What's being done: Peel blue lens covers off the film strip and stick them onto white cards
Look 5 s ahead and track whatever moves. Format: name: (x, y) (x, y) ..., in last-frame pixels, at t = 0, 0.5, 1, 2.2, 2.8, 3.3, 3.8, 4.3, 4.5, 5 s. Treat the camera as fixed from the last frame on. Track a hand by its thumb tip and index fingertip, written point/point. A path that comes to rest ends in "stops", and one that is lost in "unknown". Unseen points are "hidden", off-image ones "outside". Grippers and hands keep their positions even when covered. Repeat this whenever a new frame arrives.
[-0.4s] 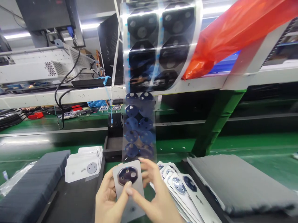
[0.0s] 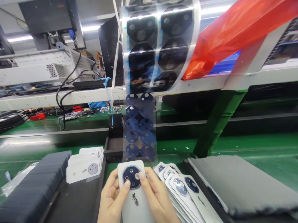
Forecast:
white card: (134, 195) (137, 197) (177, 190) (195, 198) stops
blue lens cover: (132, 177) (136, 181) (173, 174) (188, 180) stops
white card: (84, 169) (84, 169) (82, 170) (117, 184) (121, 205) (120, 200) (127, 197) (126, 199) (124, 198) (107, 173)
blue lens cover: hidden hidden hidden (133, 160) (135, 191) (128, 187) (132, 186) (132, 187) (130, 191) (140, 188)
clear film strip of lens covers: (140, 130) (140, 130) (140, 130) (141, 131) (139, 132) (137, 132) (138, 131) (138, 131) (140, 132) (143, 136)
left hand: (129, 178)/(126, 167) (135, 189)/(134, 173) (92, 170)/(91, 159) (127, 168)/(128, 165) (132, 172)/(131, 182) (126, 167)/(128, 180) (128, 170)/(129, 172) (128, 172)/(130, 179) (128, 170)/(126, 181) (110, 167)/(112, 164)
right hand: (139, 174)/(135, 180) (127, 184)/(134, 174) (175, 171)/(174, 164) (144, 162)/(158, 143) (138, 187)/(132, 177) (132, 179)/(128, 176) (137, 179)/(131, 181) (137, 180)/(132, 187) (137, 184)/(133, 189) (141, 188)/(146, 181)

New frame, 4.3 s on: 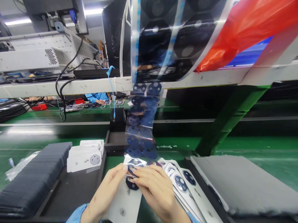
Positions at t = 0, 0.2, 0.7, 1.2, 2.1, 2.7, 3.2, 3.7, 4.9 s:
white card: (127, 195) (124, 193) (107, 167) (136, 195) (138, 197) (140, 195) (137, 195) (132, 190) (137, 194)
blue lens cover: (132, 183) (130, 186) (141, 184) (137, 182) (138, 180) (139, 178) (131, 190) (144, 195) (142, 183)
clear film strip of lens covers: (142, 126) (144, 126) (146, 131) stops
left hand: (129, 166)/(131, 174) (129, 165)/(126, 176) (111, 161)/(112, 157) (128, 179)/(117, 157) (132, 183)/(127, 165) (133, 180)/(127, 164) (131, 181)/(125, 160) (127, 174)/(126, 161) (135, 185)/(136, 172)
right hand: (139, 176)/(133, 182) (138, 179)/(133, 184) (142, 184)/(148, 177) (142, 179)/(148, 185) (142, 176)/(147, 184) (143, 175)/(148, 184) (141, 200)/(134, 203) (149, 193)/(158, 204) (145, 179)/(151, 187)

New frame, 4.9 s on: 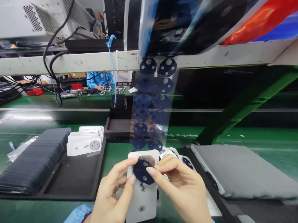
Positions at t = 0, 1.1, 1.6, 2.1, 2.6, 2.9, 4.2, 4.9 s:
white card: (142, 186) (145, 186) (149, 186) (149, 188) (161, 181) (183, 179) (194, 194) (194, 194)
blue lens cover: (144, 171) (144, 168) (144, 163) (146, 166) (160, 161) (178, 164) (183, 173) (183, 173)
white card: (84, 146) (84, 146) (84, 146) (84, 146) (84, 146) (84, 146) (108, 175) (126, 181)
clear film strip of lens covers: (151, 116) (151, 116) (151, 116) (151, 116) (151, 116) (151, 116) (149, 123) (149, 116)
left hand: (138, 174)/(138, 160) (140, 178)/(138, 163) (139, 170)/(131, 160) (138, 170)/(132, 164) (118, 158)/(111, 130) (86, 149)/(83, 132) (110, 170)/(110, 166) (128, 176)/(130, 165)
right hand: (148, 167)/(155, 176) (147, 166)/(153, 168) (141, 165)/(143, 145) (148, 157)/(148, 165) (159, 151)/(160, 157) (181, 151)/(177, 154) (152, 193)/(145, 190) unknown

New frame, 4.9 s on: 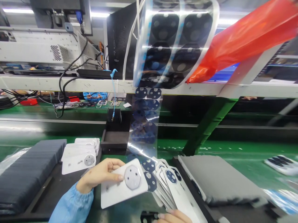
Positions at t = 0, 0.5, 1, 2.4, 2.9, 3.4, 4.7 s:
white card: (124, 184) (125, 171) (130, 179) (132, 181) (133, 180) stops
blue lens cover: (146, 186) (146, 180) (135, 171) (134, 168) (134, 168) (134, 169) (139, 165)
left hand: (126, 179)/(127, 172) (125, 163)/(121, 163) (126, 171)/(127, 165) (127, 177)/(128, 166) (127, 176)/(129, 167) (126, 176)/(127, 165) (128, 171)/(129, 165)

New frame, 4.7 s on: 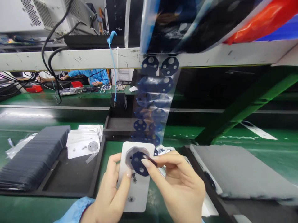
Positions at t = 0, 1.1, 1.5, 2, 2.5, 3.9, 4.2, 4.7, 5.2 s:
white card: (135, 177) (135, 184) (134, 184) (133, 183) (132, 178) (143, 188) (139, 187) (137, 169) (188, 183)
blue lens cover: (142, 164) (137, 168) (136, 168) (135, 170) (134, 169) (141, 167) (137, 165) (138, 154) (182, 163)
left hand: (129, 167)/(131, 158) (129, 173)/(133, 159) (128, 174)/(132, 159) (127, 181)/(129, 163) unknown
right hand: (146, 161)/(153, 164) (143, 164)/(149, 167) (144, 165)/(149, 168) (139, 169)/(144, 172) (133, 167)/(149, 152) (144, 156)/(139, 153) (142, 159)/(135, 145) (143, 160)/(140, 149) (175, 168)/(180, 158)

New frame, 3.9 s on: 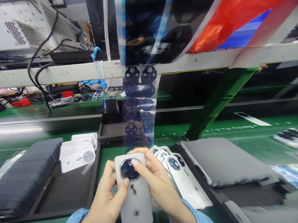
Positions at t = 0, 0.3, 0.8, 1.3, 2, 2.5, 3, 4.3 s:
white card: (134, 189) (129, 189) (129, 172) (182, 180) (177, 179) (187, 179) stops
blue lens cover: (130, 169) (127, 167) (129, 157) (175, 161) (171, 165) (179, 163) stops
white card: (78, 159) (78, 159) (78, 159) (76, 157) (75, 155) (104, 187) (98, 190) (124, 180)
clear film strip of lens covers: (140, 118) (140, 118) (140, 118) (140, 118) (140, 118) (136, 124) (129, 119) (131, 117)
left hand: (129, 175)/(126, 175) (128, 172)/(121, 169) (110, 153)/(110, 149) unknown
right hand: (133, 158)/(130, 156) (133, 161)/(126, 150) (135, 163)/(133, 152) (170, 167)/(173, 156) (164, 170)/(168, 152) (131, 171)/(125, 152) (130, 158)/(123, 158) (136, 165)/(146, 167)

